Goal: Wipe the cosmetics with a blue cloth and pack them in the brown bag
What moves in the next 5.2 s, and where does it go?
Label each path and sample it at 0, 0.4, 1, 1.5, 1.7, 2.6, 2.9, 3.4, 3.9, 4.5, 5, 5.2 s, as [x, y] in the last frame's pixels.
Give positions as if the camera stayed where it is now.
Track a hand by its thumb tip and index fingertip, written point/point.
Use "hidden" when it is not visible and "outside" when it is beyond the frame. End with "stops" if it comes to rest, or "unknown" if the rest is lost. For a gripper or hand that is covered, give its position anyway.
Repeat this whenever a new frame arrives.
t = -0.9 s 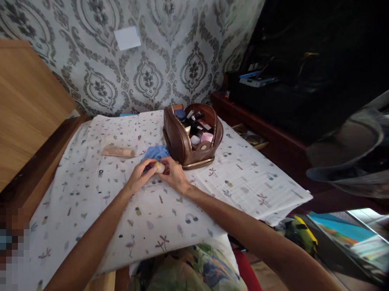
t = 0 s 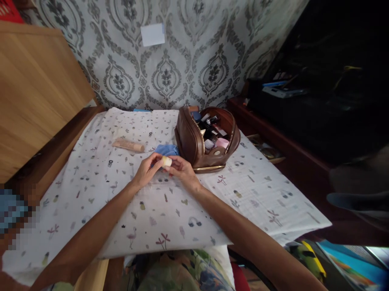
left hand: [164, 160]/[164, 161] [161, 164]/[163, 161] [159, 165]/[159, 166] [158, 162]/[159, 154] [158, 161]/[158, 154] [160, 158]/[162, 152] [161, 158]/[161, 157] [160, 158]/[161, 154] [160, 158]/[162, 155] [161, 158]/[162, 155] [161, 160]/[160, 154] [160, 158]/[160, 158]
right hand: [164, 168]/[167, 159] [168, 162]/[163, 166] [162, 170]/[164, 161] [164, 157]/[163, 158] [164, 156]/[164, 157] [167, 156]/[165, 158] [166, 156]/[164, 158] [167, 154]/[163, 160] [168, 154]/[164, 161] [166, 157]/[164, 163] [162, 161]/[164, 158] [161, 163]/[165, 158]

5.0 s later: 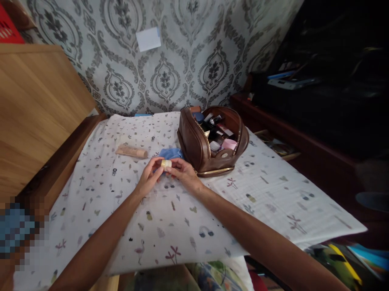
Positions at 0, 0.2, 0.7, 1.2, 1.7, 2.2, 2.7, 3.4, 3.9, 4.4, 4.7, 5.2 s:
small yellow-lidded cosmetic jar: [167, 164] [166, 166] [166, 165] [166, 165] [166, 167] [165, 166] [177, 164] [233, 121] [225, 130] hidden hidden hidden
left hand: [164, 166]/[164, 160] [164, 164]/[164, 164] [164, 166]/[165, 161] [164, 166]/[164, 159] [164, 166]/[165, 161] [166, 169]/[163, 157] [176, 168]/[172, 147] [228, 148]/[219, 148] [220, 150]/[222, 145] [221, 150]/[223, 144] stops
right hand: [166, 168]/[168, 164] [165, 171]/[169, 164] [167, 166]/[167, 167] [168, 167]/[168, 164] [170, 165]/[168, 170] [164, 170]/[167, 166] [174, 171]/[176, 161] [231, 124]/[231, 120] [224, 132]/[224, 131] [226, 134]/[220, 136] [222, 131]/[217, 131] [216, 132]/[219, 136]

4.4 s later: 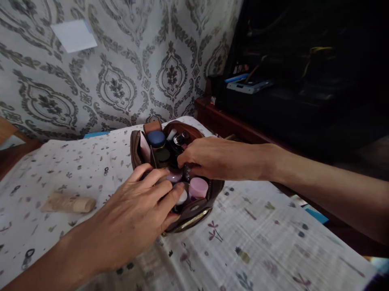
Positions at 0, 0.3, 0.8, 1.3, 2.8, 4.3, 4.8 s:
left hand: [181, 211]/[186, 192] [180, 211]/[186, 192] [180, 208]/[185, 188] [181, 207]/[185, 188] [179, 207]/[186, 189] [178, 207]/[184, 189] [147, 245]/[162, 221]
right hand: [189, 169]/[180, 174] [183, 165]/[176, 165] [177, 162]/[182, 167] [175, 166]/[171, 168] [177, 171]/[181, 183] unknown

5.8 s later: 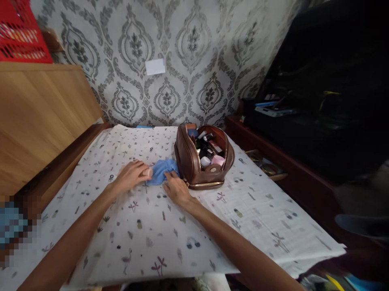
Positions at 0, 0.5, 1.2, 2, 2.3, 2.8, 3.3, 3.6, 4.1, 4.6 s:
beige cosmetic tube: [143, 172] [144, 184] [143, 185] [145, 191] [142, 193] [144, 191] [146, 192] [146, 190] [144, 190] [150, 187]
blue cloth: [163, 171] [160, 172] [155, 180] [156, 184] [153, 185] [154, 186] [157, 192] [162, 188] [160, 191] [160, 195]
left hand: [151, 177]/[147, 174] [145, 188]/[145, 179] [148, 190]/[144, 183] [153, 198]/[147, 187] [151, 200]/[145, 191] [149, 197]/[145, 190] [149, 197]/[146, 191] [149, 197]/[144, 189] [148, 195]/[144, 187] [151, 196]/[151, 186]
right hand: [165, 184]/[163, 175] [164, 182]/[163, 182] [153, 182]/[157, 174] [154, 187]/[158, 180] [153, 190]/[157, 186] [151, 189]/[156, 184] [154, 184]/[161, 189] [161, 179]/[164, 184] [153, 193]/[150, 180] [156, 182]/[157, 181]

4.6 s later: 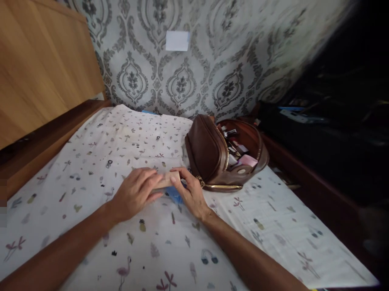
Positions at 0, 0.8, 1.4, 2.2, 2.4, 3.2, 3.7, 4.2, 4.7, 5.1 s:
beige cosmetic tube: [163, 181] [181, 169] [175, 176] [165, 179] [163, 180] [162, 183] [155, 182] [159, 181] [179, 185] [165, 185]
blue cloth: [175, 193] [165, 176] [166, 172] [153, 179] [154, 177] [164, 177] [140, 176] [140, 178] [173, 178] [149, 178]
left hand: [162, 193]/[165, 180] [162, 175]/[153, 184] [164, 179]/[172, 172] [162, 180]/[162, 170] [160, 178]/[162, 171] [163, 183]/[170, 175] [140, 182]/[146, 174] [132, 184]/[149, 179] [173, 185]/[178, 172] [151, 187]/[154, 175]
right hand: [172, 176]/[169, 175] [180, 168]/[175, 169] [173, 173]/[171, 172] [171, 177]/[170, 170] [170, 176]/[169, 174] [168, 186]/[168, 177] [169, 188]/[170, 178] [175, 184]/[175, 177] [183, 186]/[176, 178] [181, 183]/[174, 174]

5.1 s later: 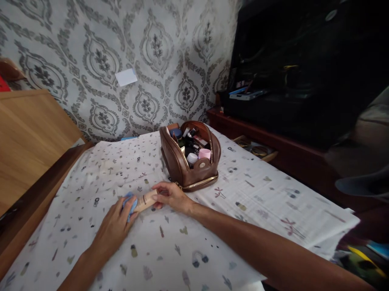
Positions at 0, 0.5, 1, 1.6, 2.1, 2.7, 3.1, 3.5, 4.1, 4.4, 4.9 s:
beige cosmetic tube: [141, 205] [135, 208] [138, 198] [151, 198] [133, 204] [149, 198] [146, 200] [136, 203] [132, 206] [133, 204] [149, 199]
blue cloth: [130, 203] [117, 217] [122, 200] [143, 201] [118, 207] [142, 201] [140, 203] [126, 203] [108, 195] [104, 193] [143, 201]
left hand: [134, 211]/[135, 198] [123, 218]/[124, 204] [127, 203]/[126, 192] [147, 203]/[147, 190] [123, 212]/[125, 201] [147, 204]/[144, 191] [149, 205]/[146, 195] [134, 200]/[132, 197] [114, 188]/[107, 198] [106, 186]/[105, 187] [150, 203]/[147, 190]
right hand: [151, 197]/[152, 190] [152, 201]/[151, 192] [151, 198]/[152, 190] [150, 203]/[152, 193] [150, 202]/[150, 192] [148, 207]/[147, 194] [147, 205]/[148, 195] [148, 202]/[148, 191] [147, 206]/[148, 197] [148, 197]/[151, 197] [148, 196]/[155, 199]

